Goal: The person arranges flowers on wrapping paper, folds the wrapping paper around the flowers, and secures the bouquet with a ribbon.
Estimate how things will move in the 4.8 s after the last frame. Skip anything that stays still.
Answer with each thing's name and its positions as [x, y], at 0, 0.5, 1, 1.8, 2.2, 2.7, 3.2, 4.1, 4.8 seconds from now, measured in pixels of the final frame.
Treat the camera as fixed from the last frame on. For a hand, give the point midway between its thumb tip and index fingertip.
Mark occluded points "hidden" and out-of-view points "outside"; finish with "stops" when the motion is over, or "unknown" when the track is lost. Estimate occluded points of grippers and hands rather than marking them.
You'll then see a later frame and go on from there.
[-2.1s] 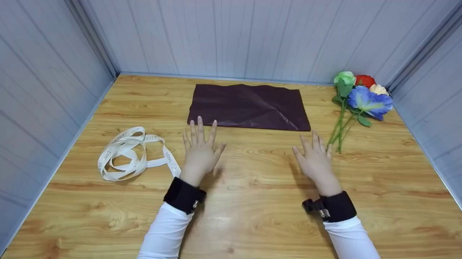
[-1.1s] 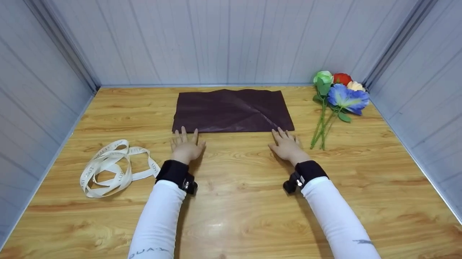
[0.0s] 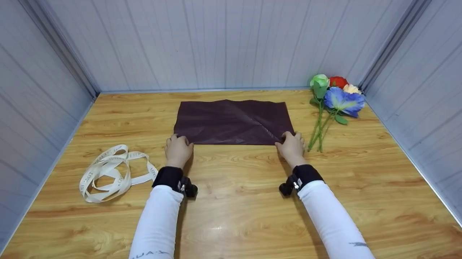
burgundy wrapping paper: [233, 123] [233, 123] [232, 128] [233, 128] [228, 136] [227, 136] [226, 137] [234, 133] [234, 144]
left hand: [188, 145] [183, 141] [176, 139] [172, 135] [170, 134] [174, 142] [167, 137] [173, 132] [174, 145]
right hand: [276, 139] [279, 135] [283, 136] [288, 135] [287, 140] [283, 137] [283, 133] [299, 126] [283, 148]

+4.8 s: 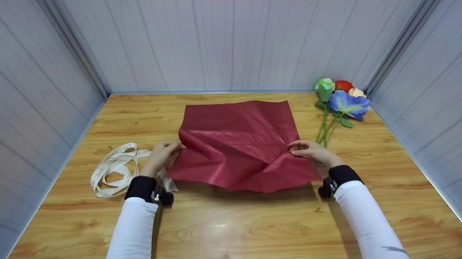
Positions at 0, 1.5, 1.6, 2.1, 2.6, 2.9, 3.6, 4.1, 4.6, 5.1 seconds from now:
left hand: [182, 144] [224, 160] [225, 161] [227, 161] [228, 162] [225, 161] [218, 160] [209, 157] [218, 164] [218, 164]
right hand: [287, 149] [272, 153] [272, 151] [267, 150] [269, 148] [270, 148] [268, 152] [267, 153] [264, 154] unknown

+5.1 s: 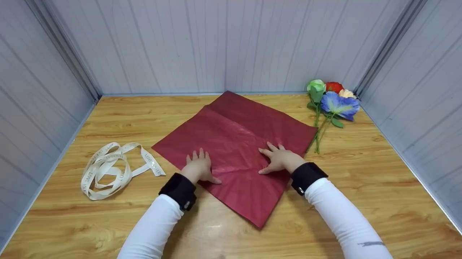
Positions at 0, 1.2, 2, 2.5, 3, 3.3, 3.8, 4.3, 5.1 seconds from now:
pale green rose: [317, 103] [317, 103] [317, 103] [317, 103] [317, 104] [318, 104] [317, 103] [306, 89] hidden

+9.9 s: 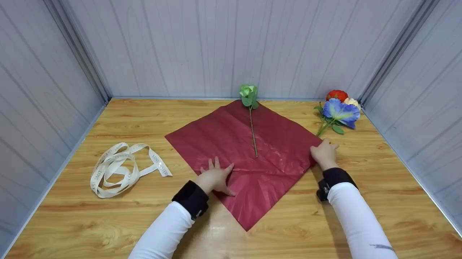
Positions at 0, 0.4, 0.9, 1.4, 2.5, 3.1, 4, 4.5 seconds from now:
large blue flower: [336, 119] [336, 119] [334, 119] [338, 121] [331, 91] [324, 70] [281, 80] [250, 97]
right hand: [319, 142] [321, 137] [311, 139] [318, 146] [317, 134] [295, 122] [266, 133] [256, 140]

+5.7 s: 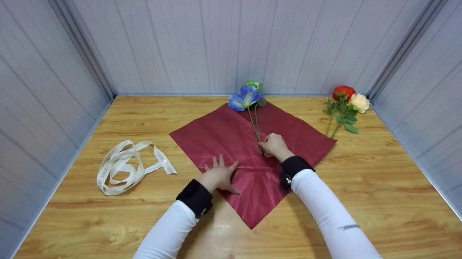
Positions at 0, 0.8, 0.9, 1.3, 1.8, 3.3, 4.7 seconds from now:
cream rose: [353, 110] [353, 110] [353, 110] [353, 110] [353, 110] [352, 111] [322, 63]
right hand: [259, 145] [288, 143] [295, 143] [323, 142] [325, 147] [332, 135] [299, 122]

